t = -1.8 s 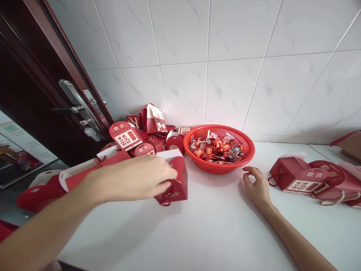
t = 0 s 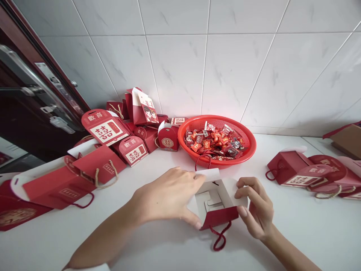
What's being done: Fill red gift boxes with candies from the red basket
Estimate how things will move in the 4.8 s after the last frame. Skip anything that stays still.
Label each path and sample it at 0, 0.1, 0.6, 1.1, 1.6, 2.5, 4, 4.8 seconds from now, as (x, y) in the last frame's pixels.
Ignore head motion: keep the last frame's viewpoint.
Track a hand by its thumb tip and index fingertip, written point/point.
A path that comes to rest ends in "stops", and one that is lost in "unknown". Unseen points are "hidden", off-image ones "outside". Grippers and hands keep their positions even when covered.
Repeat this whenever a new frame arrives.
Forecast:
small red gift box with red cord handles: (214, 203) (213, 205) (206, 207) (207, 211) (206, 200) (208, 205) (204, 194) (204, 194)
left hand: (204, 224)/(200, 194) (204, 232)/(201, 188) (210, 221)/(192, 189) (204, 240)/(198, 178) (199, 227)/(202, 175) (191, 226)/(205, 183) (199, 146)/(202, 145) (206, 147)/(206, 136)
right hand: (240, 204)/(236, 201) (234, 197)/(234, 202) (219, 201)/(225, 201) (220, 230)/(218, 196) (215, 217)/(215, 182) (231, 200)/(220, 177) (230, 146)/(230, 135) (231, 137)/(230, 125)

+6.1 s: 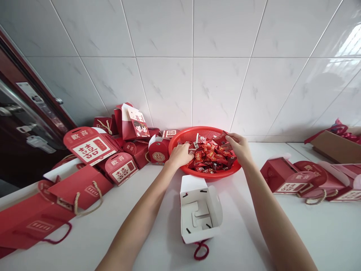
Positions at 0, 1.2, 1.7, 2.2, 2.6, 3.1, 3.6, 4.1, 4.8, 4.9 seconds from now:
dark red candy with white lettering: hidden (196, 140) (201, 140) (201, 140) (200, 142) (197, 142) (192, 139) (193, 139) (188, 135) (188, 135)
dark brown wrapped candy: hidden hidden hidden hidden hidden (205, 144) (201, 140) (200, 140) (195, 137) (195, 137)
left hand: (191, 156)/(192, 150) (201, 141)/(198, 141) (204, 143)/(202, 143) (204, 144)/(200, 143) (201, 143)/(199, 144) (206, 149)/(205, 143) (200, 143)/(198, 137) (200, 143)/(196, 137) (195, 139)/(186, 138) (196, 140)/(188, 137)
right hand: (223, 135)/(223, 137) (211, 141)/(208, 139) (213, 166)/(212, 159) (215, 161)/(214, 160) (216, 145)/(218, 144) (208, 141)/(209, 139) (218, 148)/(217, 146) (224, 153)/(219, 152) (226, 146)/(219, 142) (222, 147)/(216, 142)

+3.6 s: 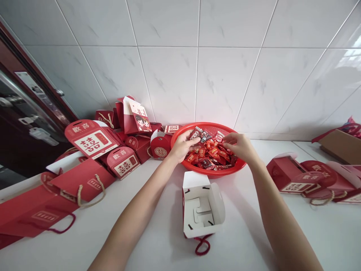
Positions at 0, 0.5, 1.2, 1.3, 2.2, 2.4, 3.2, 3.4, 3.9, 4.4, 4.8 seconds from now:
dark red candy with white lettering: (195, 135) (196, 134) (190, 131) (191, 131) (190, 130) (191, 131) (195, 134) (193, 134) (189, 131) (189, 131) (193, 134)
dark brown wrapped candy: (204, 136) (204, 136) (198, 132) (199, 132) (199, 132) (200, 133) (202, 140) hidden hidden hidden hidden
red and white candy packet: hidden hidden (227, 142) (228, 142) (225, 122) (218, 130) (210, 135) (207, 133) (203, 131) (204, 132) (209, 137)
left hand: (204, 139)/(201, 133) (203, 139)/(199, 133) (199, 135)/(189, 133) (199, 136)/(190, 132) (197, 134)/(193, 132) (199, 135)/(196, 131) (202, 139)/(199, 133) (205, 142)/(200, 131) (202, 138)/(193, 131) (202, 138)/(194, 131) (205, 144)/(198, 131)
right hand: (221, 145)/(220, 142) (227, 150)/(223, 149) (230, 142)/(223, 139) (226, 144)/(219, 138) (220, 120)/(224, 122) (216, 126)/(219, 124) (211, 140)/(213, 136) (205, 137)/(212, 137) (213, 145)/(217, 145) (216, 143)/(218, 142) (224, 131)/(226, 131)

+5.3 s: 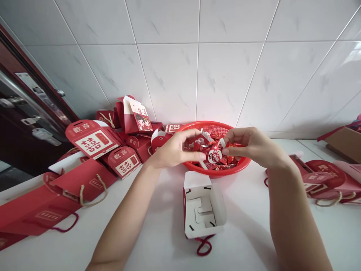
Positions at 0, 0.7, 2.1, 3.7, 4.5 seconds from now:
small red gift box with red cord handles: (201, 209) (201, 209) (201, 209) (195, 244) (193, 247)
dark red candy with white lettering: (199, 142) (183, 185) (188, 181) hidden hidden
red and white candy packet: (214, 154) (199, 213) (185, 245) stops
red candy with gold characters: hidden hidden (218, 172) (218, 193) hidden
left hand: (210, 160)/(209, 142) (182, 197)/(190, 196) (192, 195)/(200, 182) (198, 228)/(189, 229) (182, 233)/(189, 240)
right hand: (222, 154)/(225, 149) (215, 197)/(215, 210) (202, 186)/(213, 185) (221, 195)/(230, 199) (221, 199)/(229, 203)

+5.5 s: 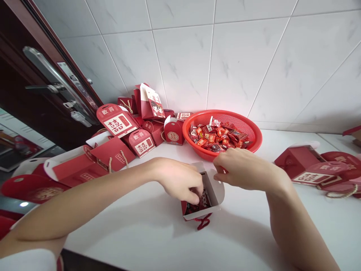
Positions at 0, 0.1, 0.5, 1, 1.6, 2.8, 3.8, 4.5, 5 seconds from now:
small red gift box with red cord handles: (200, 198) (196, 197) (196, 197) (196, 197) (188, 197) (187, 195) (187, 198) (195, 196) (199, 195)
red candy with gold characters: (221, 170) (223, 159) (222, 151) (197, 184) (191, 183) hidden hidden (202, 194) (202, 194)
left hand: (194, 199)/(191, 208) (196, 194)/(196, 201) (219, 156)/(213, 156) (189, 186)/(180, 192) (178, 183)/(176, 192) (175, 186)/(176, 197) (187, 193)/(189, 198) (173, 196)/(181, 203) (181, 205)/(193, 210)
right hand: (218, 173)/(226, 178) (207, 167)/(215, 171) (210, 119)/(199, 132) (205, 163)/(208, 172) (215, 185)/(223, 196) (216, 190)/(224, 200) (215, 197)/(219, 208) unknown

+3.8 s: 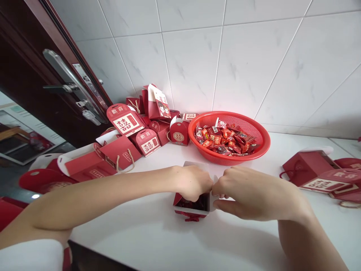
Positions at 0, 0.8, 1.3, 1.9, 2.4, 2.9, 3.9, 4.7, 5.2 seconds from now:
small red gift box with red cord handles: (193, 199) (200, 197) (205, 197) (207, 200) (220, 196) (221, 194) (221, 191) (222, 191) (223, 189)
left hand: (193, 194)/(194, 199) (179, 196)/(186, 203) (187, 206)/(198, 211) (193, 190)/(204, 186) (200, 189)/(218, 172) (216, 198)/(224, 177) (219, 184)/(215, 169) (217, 195)/(220, 176) (217, 194)/(220, 173)

